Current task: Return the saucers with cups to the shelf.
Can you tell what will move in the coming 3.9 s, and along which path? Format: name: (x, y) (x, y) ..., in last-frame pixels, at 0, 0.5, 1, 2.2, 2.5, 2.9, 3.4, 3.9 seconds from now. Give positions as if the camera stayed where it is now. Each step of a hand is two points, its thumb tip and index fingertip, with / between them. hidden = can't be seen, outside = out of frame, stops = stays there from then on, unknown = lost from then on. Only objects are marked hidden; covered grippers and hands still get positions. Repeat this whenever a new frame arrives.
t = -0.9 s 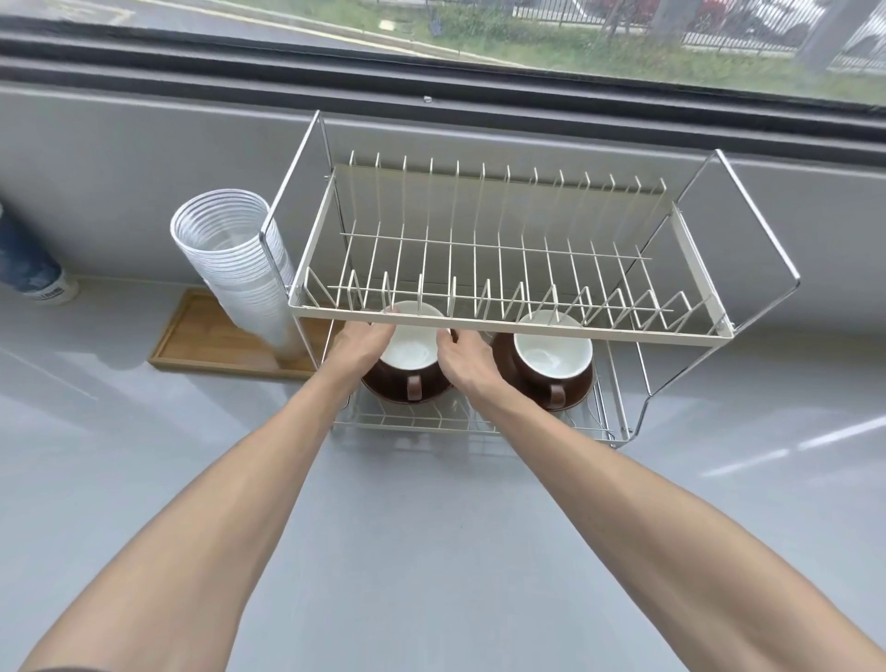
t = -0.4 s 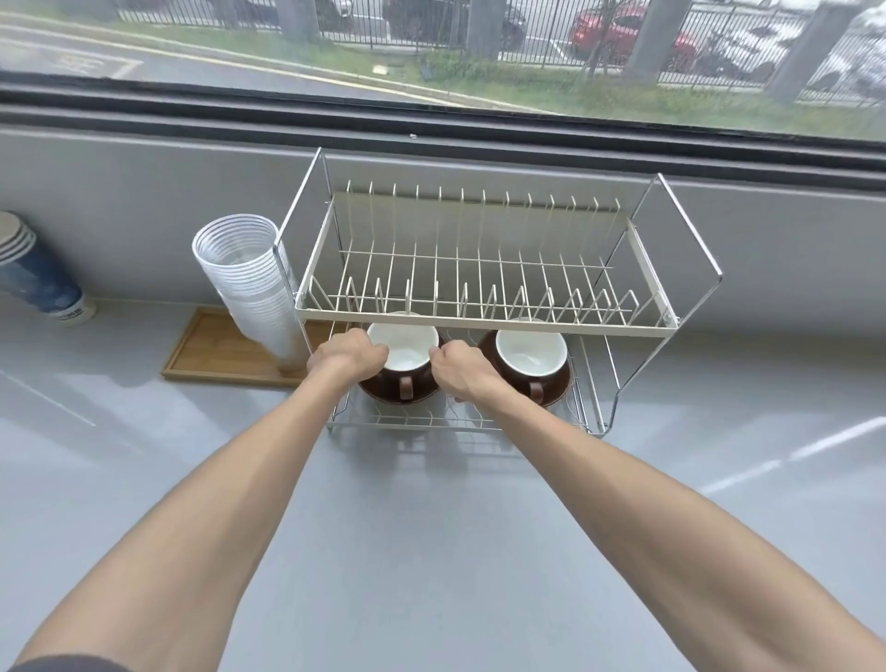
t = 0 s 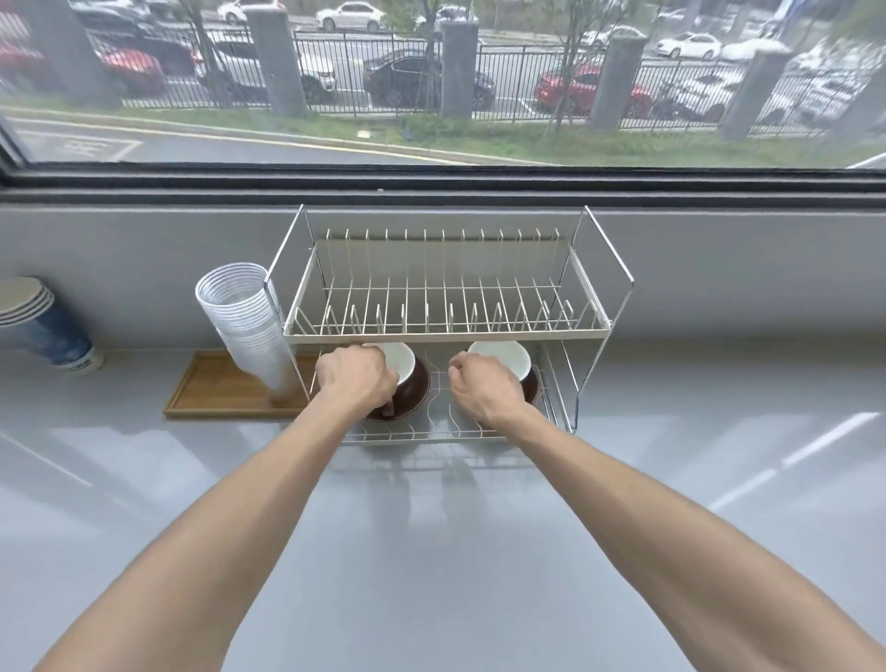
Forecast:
brown cup with white inside on saucer: (507, 370) (507, 370) (497, 374) (488, 370) stops
left hand: (379, 368)/(368, 364) (464, 363)/(449, 364) (479, 357)/(458, 358) (425, 369)/(427, 371) (379, 368)/(382, 367) (358, 365)/(349, 361) stops
right hand: (463, 370)/(454, 373) (519, 358)/(516, 347) (521, 355)/(527, 362) (490, 357)/(493, 363) (438, 361)/(446, 351) (413, 358)/(425, 365) (410, 360)/(416, 364) (411, 364)/(416, 363)

